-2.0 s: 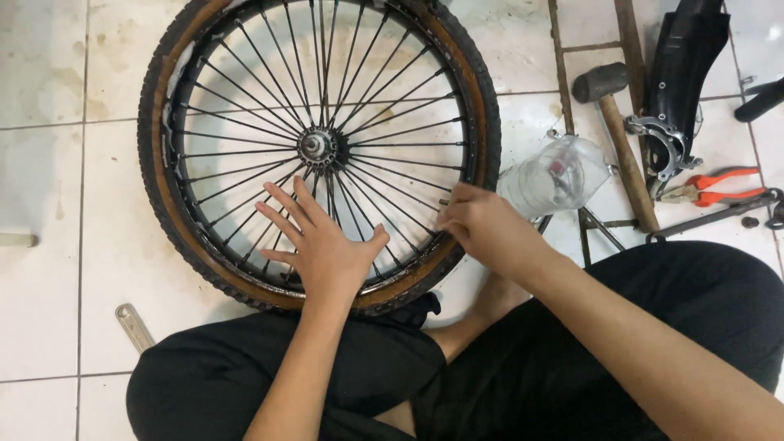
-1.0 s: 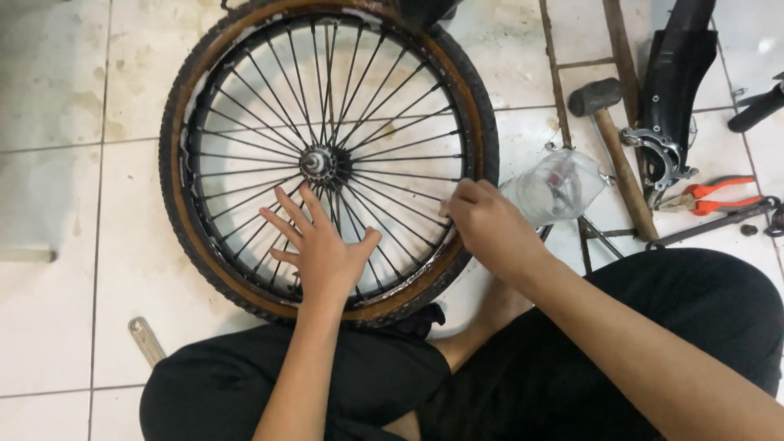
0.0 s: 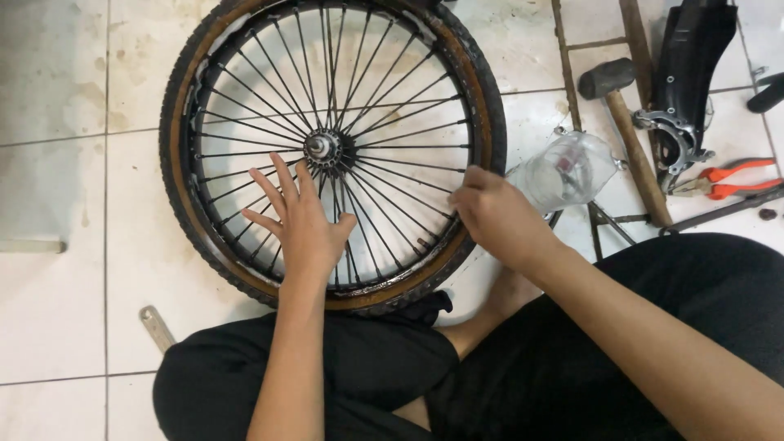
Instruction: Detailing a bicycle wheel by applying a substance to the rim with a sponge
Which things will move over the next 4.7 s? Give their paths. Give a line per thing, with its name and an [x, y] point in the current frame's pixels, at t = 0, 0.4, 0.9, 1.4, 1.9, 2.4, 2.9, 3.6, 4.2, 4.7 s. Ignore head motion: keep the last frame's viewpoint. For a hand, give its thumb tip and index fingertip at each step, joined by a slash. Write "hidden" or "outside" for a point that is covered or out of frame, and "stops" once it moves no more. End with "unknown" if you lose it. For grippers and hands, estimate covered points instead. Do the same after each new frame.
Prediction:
spoked bicycle wheel with tire: [328, 149] [334, 145] [335, 148] [333, 148] [332, 150] [334, 148] [333, 148] [327, 150] [330, 148] [270, 153]
small yellow sponge: [452, 202] [439, 246] [456, 215] [449, 234] [453, 219] [433, 256] [462, 207] [460, 196] [484, 155] [475, 166]
left hand: [344, 222]/[299, 164] [374, 210]/[328, 173] [401, 212]/[331, 182] [396, 216]/[331, 180] [395, 215]/[330, 182] [396, 216]/[330, 180] [392, 216]/[332, 177] [353, 217]/[312, 175] [342, 200]/[308, 179] [300, 192]/[257, 187]
right hand: [451, 209]/[455, 213] [442, 248]/[443, 248] [461, 220]/[461, 221] [455, 237]/[450, 240] [457, 221]/[455, 223] [438, 254]/[431, 258] [467, 212]/[462, 211] [462, 195]/[461, 195] [484, 164]/[477, 158] [481, 168]/[472, 163]

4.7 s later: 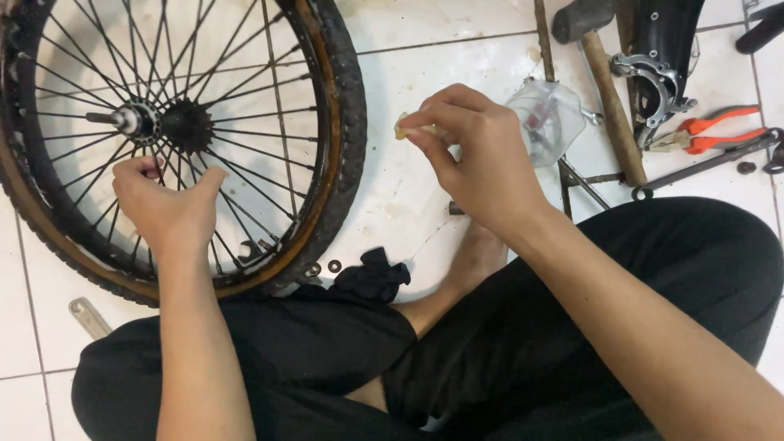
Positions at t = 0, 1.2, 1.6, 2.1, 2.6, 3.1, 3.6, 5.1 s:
spoked bicycle wheel with tire: [165, 123] [234, 115] [230, 114] [224, 114] [217, 115] [230, 116] [236, 113] [232, 110]
small yellow sponge: [402, 127] [369, 217] [376, 203] [391, 161] [361, 204] [392, 174] [386, 194] [386, 196]
left hand: [212, 169]/[157, 165] [275, 191]/[229, 148] [272, 193]/[227, 150] [266, 185]/[220, 150] [240, 195]/[204, 146] [244, 195]/[215, 141] [252, 194]/[220, 137] [292, 195]/[214, 131]
right hand: [409, 131]/[399, 124] [370, 221]/[371, 215] [378, 205]/[381, 199] [399, 160]/[392, 160] [369, 208]/[366, 207] [398, 175]/[401, 176] [390, 198]/[392, 192] [387, 200]/[387, 197]

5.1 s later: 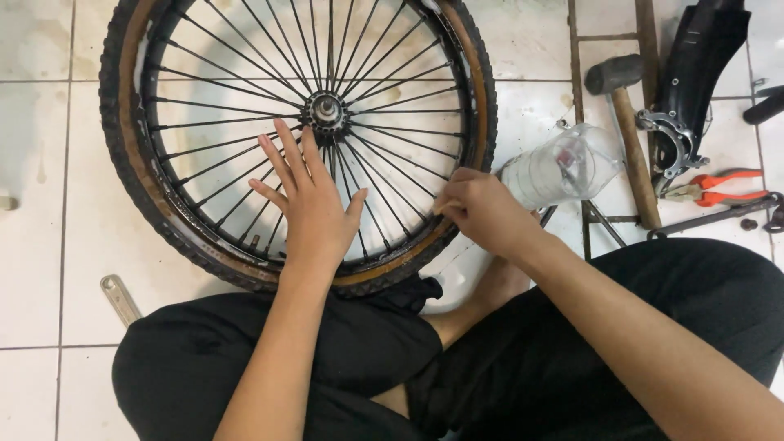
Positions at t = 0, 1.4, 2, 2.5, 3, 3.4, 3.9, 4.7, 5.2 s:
spoked bicycle wheel with tire: [323, 114] [317, 120] [320, 120] [334, 116] [337, 113] stops
small yellow sponge: [439, 208] [448, 193] [445, 222] [573, 180] [568, 175] hidden hidden hidden [598, 157]
left hand: [358, 196]/[306, 130] [301, 196]/[287, 125] [308, 195]/[293, 123] [317, 184]/[308, 119] [327, 185]/[309, 116] stops
right hand: [439, 211]/[440, 209] [451, 198]/[451, 198] [445, 220]/[446, 224] [577, 173]/[575, 168] [577, 188]/[565, 179] [569, 183]/[560, 187] [565, 192]/[555, 190] [557, 188]/[552, 190] [601, 165]/[582, 160]

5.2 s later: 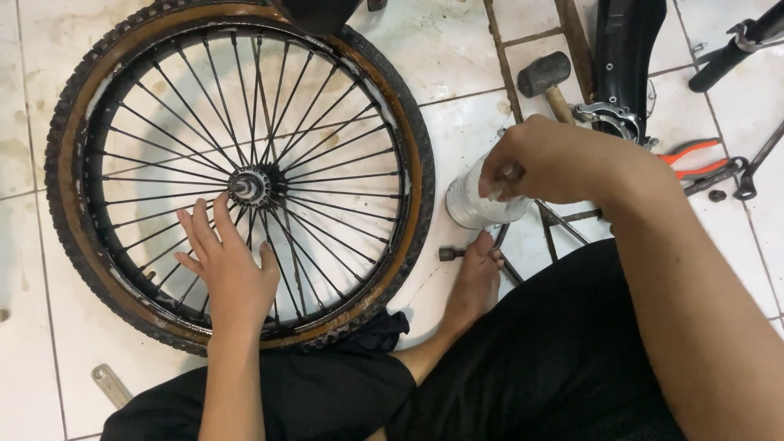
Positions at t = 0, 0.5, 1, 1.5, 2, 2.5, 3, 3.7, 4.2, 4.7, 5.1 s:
spoked bicycle wheel with tire: [255, 186] [257, 184] [256, 185] [256, 185] [258, 184] [258, 183] [259, 183] [236, 203] [227, 207] [223, 200] [225, 199]
small yellow sponge: [500, 187] [503, 182] [496, 185] [494, 179] [497, 177] [505, 173] [501, 168] [280, 199] [275, 210] [337, 218] [368, 223]
left hand: [260, 251]/[222, 196] [263, 250]/[226, 195] [262, 249]/[226, 196] [260, 249]/[225, 195] [263, 246]/[229, 194] [268, 241]/[229, 196] [284, 241]/[209, 197] [267, 270]/[192, 214] [258, 265]/[190, 222] [255, 257]/[187, 215] [255, 257]/[187, 214]
right hand: [501, 196]/[488, 191] [510, 186]/[489, 180] [490, 197]/[479, 190] [496, 198]/[486, 190] [490, 194]/[481, 185] [496, 194]/[489, 183] [487, 187]/[480, 179] [265, 212]/[264, 197] [270, 216]/[271, 211] [331, 219]/[335, 213] [371, 227]/[369, 218]

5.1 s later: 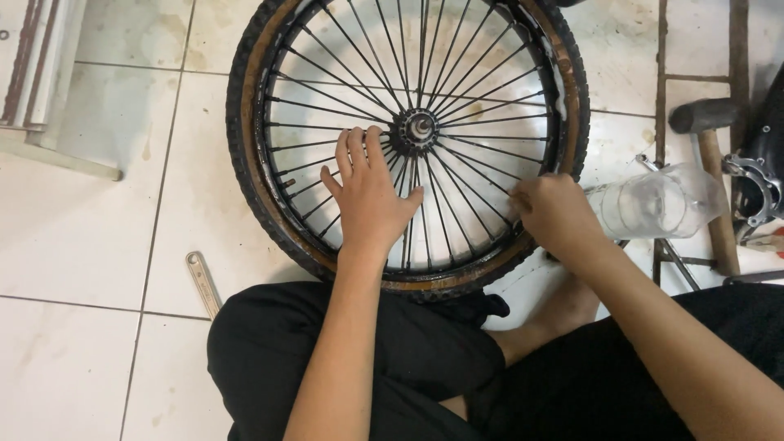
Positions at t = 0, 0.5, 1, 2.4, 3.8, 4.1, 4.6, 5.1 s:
small yellow sponge: [516, 200] [520, 198] [445, 163] [440, 127] stops
right hand: [519, 204]/[517, 195] [525, 203]/[523, 192] [444, 167]/[444, 155] [444, 126]/[437, 119] [447, 121]/[441, 109] [444, 125]/[439, 117] [441, 121]/[437, 106] [437, 124]/[434, 108]

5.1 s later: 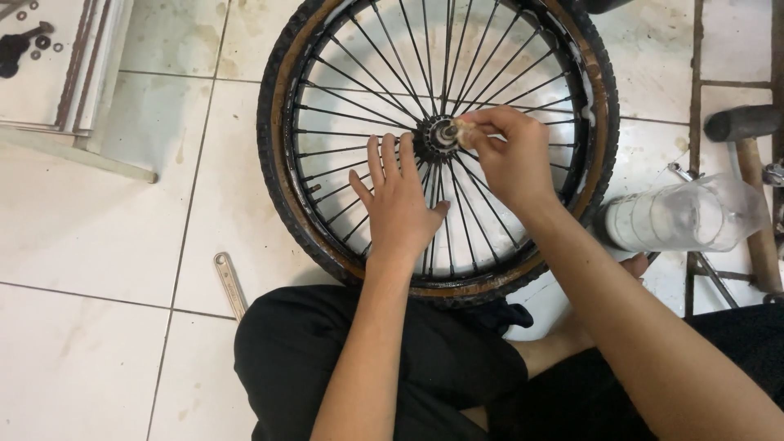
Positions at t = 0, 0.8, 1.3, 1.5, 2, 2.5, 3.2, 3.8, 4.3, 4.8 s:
small yellow sponge: [466, 132] [438, 117] [410, 139] [425, 141] [467, 145] [454, 153] [458, 171] [454, 167] [467, 152] [503, 175]
right hand: [463, 134]/[461, 119] [432, 119]/[430, 113] [421, 143]/[420, 137] [430, 178]/[421, 169] [467, 144]/[465, 136] [455, 157]/[461, 161] [458, 174]/[460, 175] [459, 170]/[459, 162] [466, 156]/[465, 147] [507, 180]/[507, 172]

